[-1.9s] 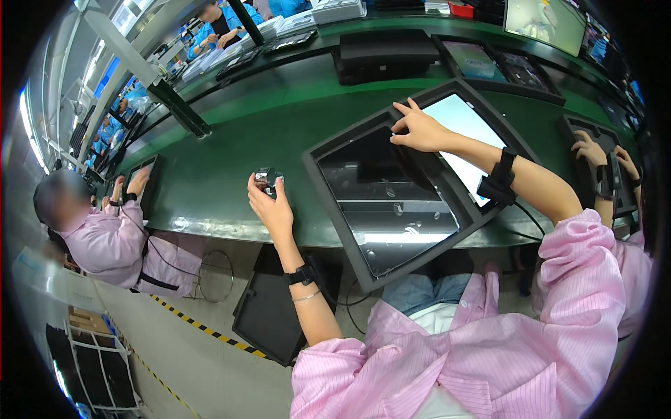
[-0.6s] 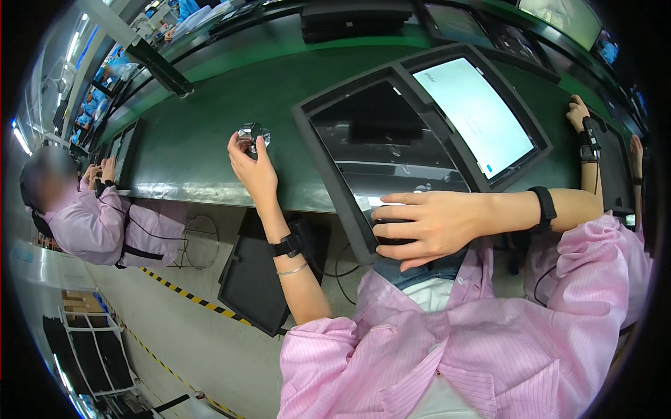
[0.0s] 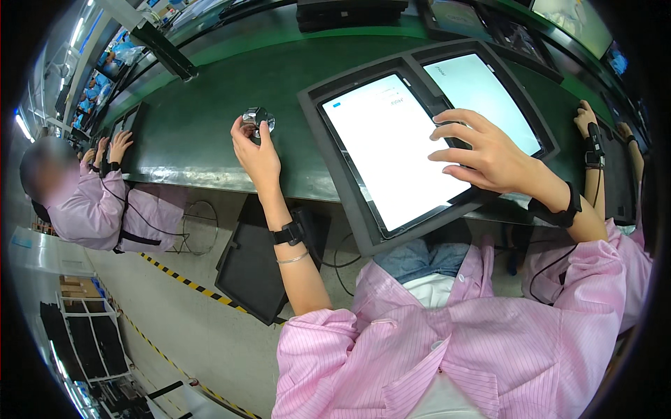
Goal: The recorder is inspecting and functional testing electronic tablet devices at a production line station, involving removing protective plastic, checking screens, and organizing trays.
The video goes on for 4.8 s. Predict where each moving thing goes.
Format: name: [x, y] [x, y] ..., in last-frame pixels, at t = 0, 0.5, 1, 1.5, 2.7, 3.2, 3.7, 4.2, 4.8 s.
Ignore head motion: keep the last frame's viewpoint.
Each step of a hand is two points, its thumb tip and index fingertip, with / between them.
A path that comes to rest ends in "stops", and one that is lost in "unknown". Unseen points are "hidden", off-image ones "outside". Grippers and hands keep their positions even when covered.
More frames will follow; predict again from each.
right hand: [453, 173]/[441, 160] [464, 172]/[452, 168] [483, 189]/[474, 186] [412, 198]/[398, 193] [415, 54]/[420, 60] [507, 86]/[501, 90] [556, 148]/[547, 146] [493, 58]/[488, 56] [544, 102]/[536, 99]

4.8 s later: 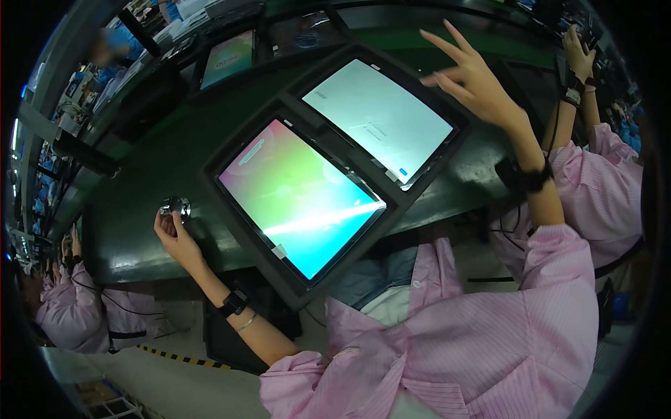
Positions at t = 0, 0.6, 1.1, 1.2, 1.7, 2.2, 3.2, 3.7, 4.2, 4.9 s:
gray tablet with protective film: [299, 197] [299, 197] [299, 197] [299, 197] [299, 197] [297, 195] [344, 196] [352, 191] [332, 209] [318, 230]
left hand: [174, 213]/[162, 209] [174, 213]/[162, 209] [176, 212]/[163, 208] [177, 211]/[164, 208] [178, 210]/[164, 207] [256, 253]/[226, 237] [378, 315]/[362, 273] [363, 298]/[356, 292] [341, 327]/[323, 314] [312, 348]/[288, 304]
right hand: [438, 81]/[431, 80] [437, 174]/[422, 170] [348, 100]/[341, 97] [327, 95]/[323, 92] [340, 154]/[345, 141] [325, 160]/[338, 158] [388, 163]/[365, 145] [389, 159]/[368, 145] [378, 180]/[364, 156] [361, 205]/[357, 174]

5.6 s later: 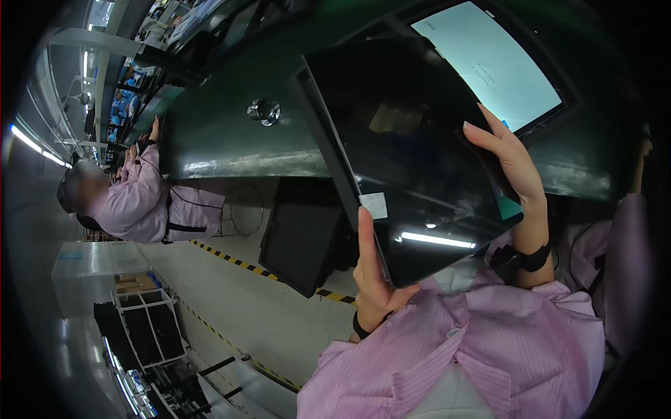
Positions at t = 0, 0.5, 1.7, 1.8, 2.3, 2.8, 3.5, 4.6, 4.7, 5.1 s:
gray tablet with protective film: [419, 157] [419, 155] [468, 155] [475, 165] [510, 221] [596, 224] [628, 237] [586, 285] [585, 282] [567, 258]
left hand: [425, 293]/[346, 212] [426, 288]/[345, 211] [290, 103]/[323, 110] [299, 94]/[325, 110] outside/[384, 391] [485, 216]/[487, 242] [416, 344]/[398, 334] unknown
right hand: [471, 123]/[458, 102] [470, 123]/[470, 101] [529, 208]/[550, 150] [531, 208]/[556, 151] [547, 152]/[528, 116] [605, 137]/[581, 115] [624, 111]/[592, 123] [604, 111]/[570, 103] [599, 108]/[568, 102] [574, 91]/[547, 106]

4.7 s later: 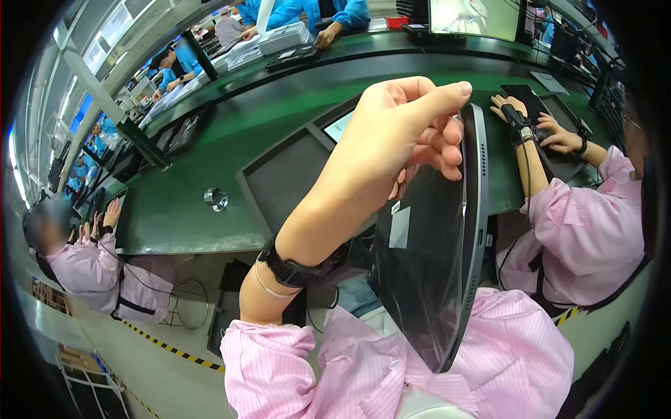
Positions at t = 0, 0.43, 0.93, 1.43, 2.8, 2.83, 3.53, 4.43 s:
gray tablet with protective film: [440, 239] [422, 234] [410, 218] [447, 175] [249, 212] [253, 211] [304, 251] [275, 269]
left hand: [469, 81]/[446, 115] [447, 76]/[427, 105] [352, 58]/[413, 76] [398, 191]/[406, 162] [138, 177]/[167, 167] [143, 176]/[168, 166] [194, 128]/[229, 153] [196, 149]/[208, 158]
right hand: [422, 140]/[396, 148] [412, 140]/[394, 158] [451, 113]/[431, 134] [441, 107]/[416, 125] [374, 269]/[370, 228] [375, 266]/[372, 228] [354, 140]/[351, 156] [346, 101]/[347, 121]

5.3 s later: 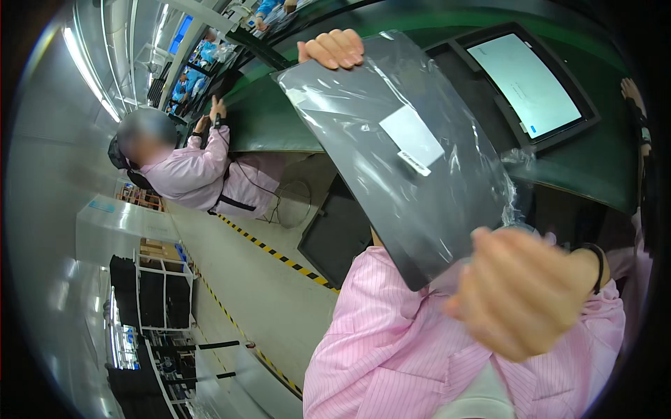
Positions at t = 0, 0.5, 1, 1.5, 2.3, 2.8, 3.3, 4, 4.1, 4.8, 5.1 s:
gray tablet with protective film: [404, 162] [381, 169] [399, 166] [397, 162] [478, 148] [437, 111] [443, 103] [434, 104] stops
tablet with protective film: [526, 84] [526, 84] [526, 84] [526, 84] [526, 84] [526, 84] [519, 68] [482, 73] [468, 50] [499, 71] [515, 108]
left hand: [299, 44]/[330, 67] [293, 83]/[309, 86] [316, 99]/[326, 97] [336, 105]/[342, 100] [404, 195]/[418, 182] [410, 118]/[413, 119] [432, 121]/[416, 100] [504, 170]/[501, 122] [457, 123]/[394, 56] [470, 142]/[485, 141] [472, 188]/[503, 191]
right hand: [466, 292]/[489, 269] [493, 237]/[494, 195] [519, 197]/[494, 172] [521, 199]/[489, 145] [524, 72]/[523, 101] [536, 85]/[541, 66] [542, 60]/[548, 64] [555, 74]/[541, 74] [561, 87]/[556, 73] [583, 111]/[567, 93] [571, 114]/[559, 108]

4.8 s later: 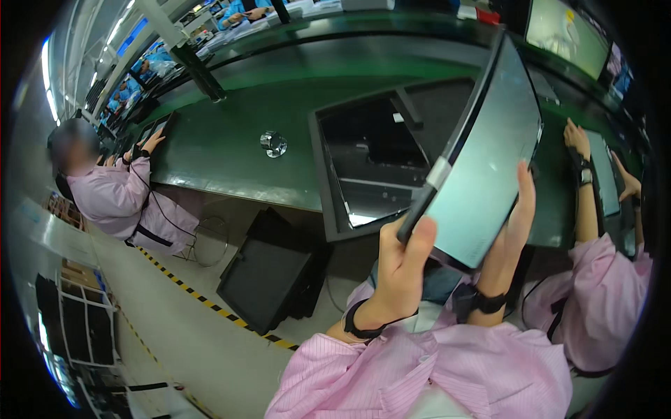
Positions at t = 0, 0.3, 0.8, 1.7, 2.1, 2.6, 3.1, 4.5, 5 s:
tablet with protective film: [488, 162] [473, 179] [468, 184] [458, 191] [458, 192] [459, 195] [460, 193] [507, 155] [502, 156]
left hand: [419, 211]/[432, 206] [416, 254]/[445, 252] [414, 274]/[447, 251] [438, 295]/[408, 200] [431, 296]/[412, 204] [436, 293]/[415, 206] [436, 291]/[411, 210] [232, 294]/[223, 302] [254, 322]/[250, 328]
right hand: [528, 168]/[512, 149] [513, 169]/[501, 163] [504, 169]/[491, 160] [490, 169]/[476, 161] [490, 170]/[477, 162] [490, 171]/[477, 164] [491, 171]/[480, 164] [532, 129]/[532, 121] [497, 104]/[517, 109]

